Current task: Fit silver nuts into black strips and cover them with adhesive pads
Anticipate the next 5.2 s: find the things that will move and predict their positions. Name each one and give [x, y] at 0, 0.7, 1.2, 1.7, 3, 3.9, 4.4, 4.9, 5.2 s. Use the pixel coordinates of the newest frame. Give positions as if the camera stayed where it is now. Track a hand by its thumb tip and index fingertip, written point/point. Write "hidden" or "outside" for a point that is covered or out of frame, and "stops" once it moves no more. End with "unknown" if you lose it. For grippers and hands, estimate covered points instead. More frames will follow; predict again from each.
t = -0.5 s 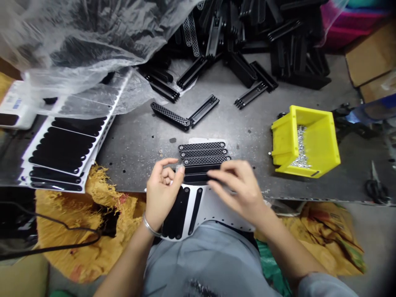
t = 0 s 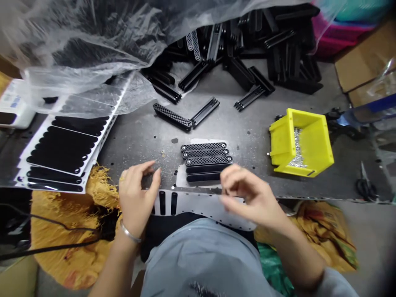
sheet of black adhesive pads: [75, 128] [75, 128] [75, 128] [69, 134] [120, 168] [185, 205] [197, 211] stops
black adhesive pad: hidden [193, 164] [205, 161] stops
black adhesive pad: hidden hidden hidden hidden hidden [258, 184] [191, 155] [190, 156] [202, 154]
left hand: [161, 172]/[157, 165] [186, 161]/[185, 168] [185, 161]/[183, 168] [128, 145]/[124, 139] [102, 141]/[89, 144] [237, 186]/[252, 181] [177, 159]/[180, 156] [181, 155]/[182, 159] [181, 154]/[181, 159]
right hand: [220, 203]/[218, 192] [195, 165]/[192, 166] [229, 159]/[224, 158] [243, 162]/[240, 153] [227, 198]/[219, 194] [260, 181]/[255, 174] [195, 159]/[188, 157] [198, 159]/[192, 154] [224, 150]/[219, 150]

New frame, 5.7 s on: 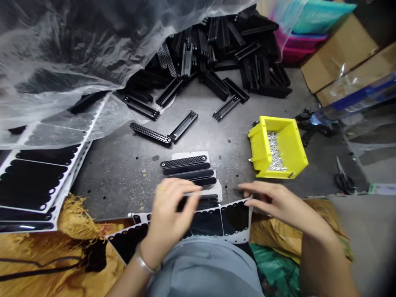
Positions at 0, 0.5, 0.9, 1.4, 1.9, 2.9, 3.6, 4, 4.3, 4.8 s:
sheet of black adhesive pads: [194, 224] [179, 229] [189, 227] stops
bunch of black lattice strips: [187, 172] [187, 172] [187, 172] [187, 172] [187, 172] [187, 172] [191, 176] [218, 178] [178, 179] [185, 176]
black adhesive pad: hidden [262, 213] [177, 168] [167, 167] [183, 164] [185, 161] hidden hidden hidden hidden
left hand: [197, 193]/[199, 189] [228, 198]/[230, 202] [162, 171]/[166, 167] [157, 165]/[165, 164] [162, 165]/[165, 168] [177, 214]/[180, 203] [197, 192]/[189, 154] [215, 206]/[183, 155] [180, 213]/[138, 165] [194, 196]/[163, 161]
right hand: [242, 196]/[235, 184] [270, 219]/[269, 215] [182, 172]/[171, 165] [168, 171]/[165, 171] [189, 164]/[185, 161] [221, 210]/[216, 201] [188, 194]/[191, 158] [203, 217]/[220, 148] [181, 203]/[165, 159] [198, 171]/[201, 147]

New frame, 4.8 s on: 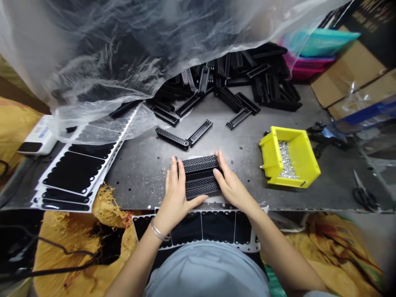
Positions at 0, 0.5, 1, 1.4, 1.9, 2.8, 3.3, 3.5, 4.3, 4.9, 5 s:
mostly empty white backing sheet: hidden hidden hidden hidden [188, 213] [235, 216] [214, 237] [209, 234] [214, 230] [211, 224] [209, 225]
black adhesive pad: hidden hidden hidden hidden hidden [218, 254] [199, 193] [196, 194] [203, 192] [207, 191] [207, 191]
black adhesive pad: hidden hidden hidden hidden hidden [185, 238] [175, 235] [176, 233] [182, 235] [209, 184] [194, 186]
left hand: [208, 195]/[184, 159] [208, 195]/[193, 162] [206, 192]/[191, 157] [192, 197]/[178, 163] [172, 209]/[176, 209] [190, 207]/[185, 214] [181, 198]/[182, 194] [183, 194]/[184, 197] [185, 195]/[181, 195] [177, 192]/[176, 189] [178, 190]/[180, 188]
right hand: [213, 172]/[216, 151] [216, 168]/[220, 152] [217, 193]/[220, 156] [229, 200]/[229, 175] [203, 212]/[196, 206] [236, 242]/[237, 244] [198, 199]/[190, 199] [195, 197]/[188, 198] [217, 199]/[211, 194] [213, 199]/[205, 189] [202, 193]/[193, 185]

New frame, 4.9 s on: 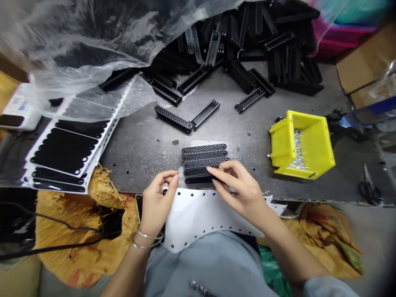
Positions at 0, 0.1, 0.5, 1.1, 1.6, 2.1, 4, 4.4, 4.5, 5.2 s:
black adhesive pad: [213, 172] [198, 173] [191, 175] [206, 172] stops
black adhesive pad: hidden hidden hidden hidden hidden hidden [253, 225] [215, 187] [218, 186] [196, 165]
left hand: [177, 178]/[176, 174] [179, 176]/[180, 173] [181, 174]/[184, 173] [184, 173]/[182, 178] [186, 173]/[182, 177] [188, 172]/[183, 179] [234, 233]/[237, 253] [204, 232]/[205, 210] [202, 238]/[207, 206] [178, 165]/[183, 167]
right hand: [217, 187]/[209, 176] [205, 180]/[195, 172] [194, 178]/[189, 178] [231, 166]/[228, 165] stops

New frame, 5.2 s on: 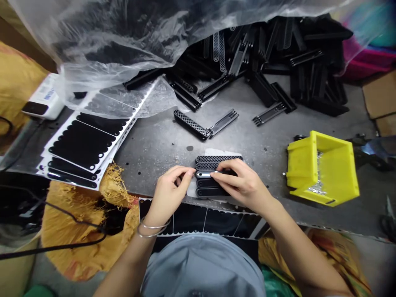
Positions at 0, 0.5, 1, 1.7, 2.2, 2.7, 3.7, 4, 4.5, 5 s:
sheet of black adhesive pads: [204, 220] [204, 220] [204, 220] [202, 220] [202, 216] [213, 218] [213, 218] [203, 219] [205, 217] [212, 220]
black adhesive pad: [210, 174] [216, 174] [222, 173] [222, 173] [222, 173] [222, 173] [222, 173] [222, 173] [222, 173] hidden
black adhesive pad: hidden hidden hidden hidden [311, 208] [203, 168] [215, 165] [211, 162] stops
black adhesive pad: hidden hidden hidden hidden hidden hidden hidden [268, 226] [266, 224] [239, 175]
left hand: [192, 172]/[196, 174] [199, 171]/[194, 178] [207, 183]/[208, 186] [279, 223]/[278, 225] [273, 216]/[279, 205] [191, 164]/[194, 164] [198, 167]/[197, 170] [252, 227]/[265, 222] [249, 224]/[263, 217] [215, 190]/[222, 183]
right hand: [220, 179]/[210, 176] [233, 175]/[225, 171] [273, 199]/[269, 188] [282, 225]/[286, 213] [337, 209]/[342, 199] [202, 171]/[202, 170] [261, 174]/[254, 167] [271, 221]/[267, 207] [275, 225]/[272, 217] [237, 177]/[228, 162]

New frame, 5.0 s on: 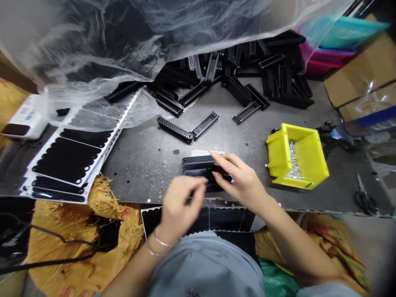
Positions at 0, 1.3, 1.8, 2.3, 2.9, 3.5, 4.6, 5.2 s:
bunch of black lattice strips: [204, 173] [201, 171] [130, 204] hidden hidden hidden hidden hidden
hinged black lattice strip: [191, 135] [191, 135] [191, 135] [187, 136] [209, 181] [207, 173] [213, 183] [213, 183]
left hand: [201, 189]/[206, 181] [207, 183]/[194, 146] [137, 232]/[107, 205] [112, 232]/[111, 245] [178, 176]/[188, 173] [192, 183]/[200, 168] [193, 157]/[187, 123] [184, 131]/[185, 126]
right hand: [219, 173]/[209, 161] [210, 171]/[206, 150] [246, 181]/[240, 164] [193, 139]/[194, 132] [227, 192]/[217, 173] [221, 181]/[221, 180] [226, 161]/[208, 151] [217, 146]/[210, 146]

